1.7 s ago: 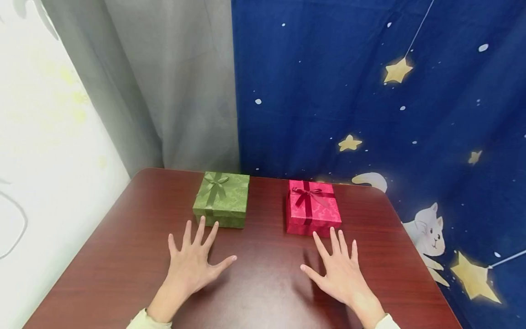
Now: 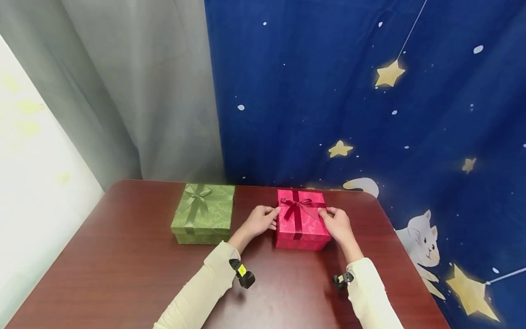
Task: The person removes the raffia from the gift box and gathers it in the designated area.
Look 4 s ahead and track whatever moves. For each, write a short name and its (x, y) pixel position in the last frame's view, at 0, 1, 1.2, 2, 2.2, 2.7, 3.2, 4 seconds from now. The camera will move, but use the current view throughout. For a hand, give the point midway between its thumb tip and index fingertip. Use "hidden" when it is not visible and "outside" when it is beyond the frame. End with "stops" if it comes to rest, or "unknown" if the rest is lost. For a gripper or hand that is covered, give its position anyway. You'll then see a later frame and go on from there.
red gift box lid with ribbon bow: (302, 213) (307, 203) (311, 220) (311, 289) stops
bunch of red raffia: hidden hidden hidden (301, 215) (301, 215) (301, 215) (294, 212) (290, 218)
left hand: (274, 212) (278, 203) (281, 224) (275, 285) (275, 286) (277, 237) (281, 212) (280, 209)
right hand: (318, 211) (328, 201) (333, 219) (332, 292) (332, 293) (325, 258) (291, 216) (286, 221)

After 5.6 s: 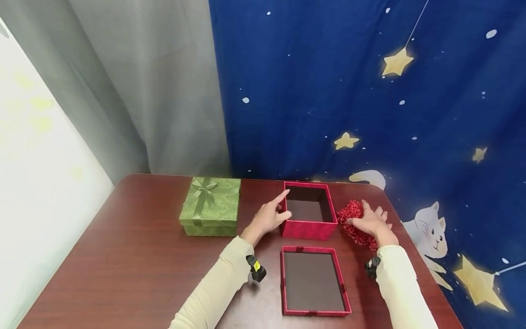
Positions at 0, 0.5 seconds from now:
bunch of red raffia: (356, 223) (375, 227)
left hand: (285, 201) (262, 204)
right hand: (352, 211) (334, 192)

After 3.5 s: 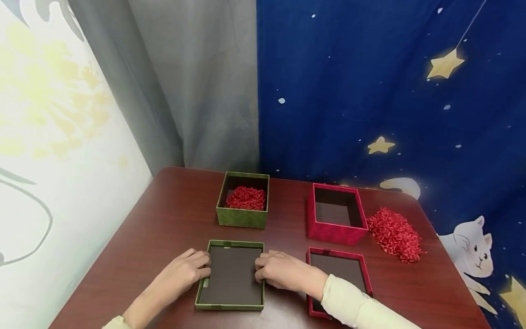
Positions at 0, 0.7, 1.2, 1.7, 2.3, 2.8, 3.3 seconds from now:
bunch of red raffia: (246, 199) (246, 199) (253, 200) (254, 198) (255, 198) (214, 166) hidden
left hand: (200, 277) (208, 252) (243, 198) (250, 202) (246, 198) (207, 166) unknown
right hand: (258, 281) (253, 254) (257, 198) (257, 193) stops

